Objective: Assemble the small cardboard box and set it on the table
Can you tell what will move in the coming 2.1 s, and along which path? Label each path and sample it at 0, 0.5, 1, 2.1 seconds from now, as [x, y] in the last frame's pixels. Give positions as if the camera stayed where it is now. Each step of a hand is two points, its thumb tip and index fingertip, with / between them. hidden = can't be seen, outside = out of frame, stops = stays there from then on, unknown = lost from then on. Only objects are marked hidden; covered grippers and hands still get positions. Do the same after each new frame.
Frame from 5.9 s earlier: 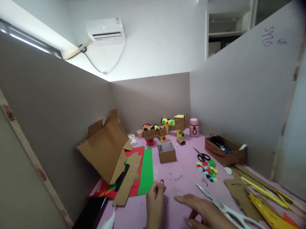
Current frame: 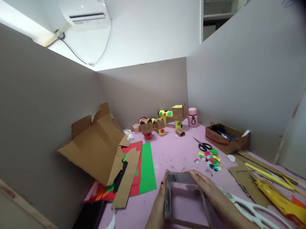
small open-ended brown cardboard box: [186, 199] [188, 201] [166, 182] [166, 145]
left hand: [162, 181]/[169, 171] [164, 182]/[167, 174] [149, 180]/[148, 174] [161, 183]/[160, 175]
right hand: [191, 170]/[184, 177] [194, 168]/[185, 168] [178, 185]/[174, 185] outside/[246, 205]

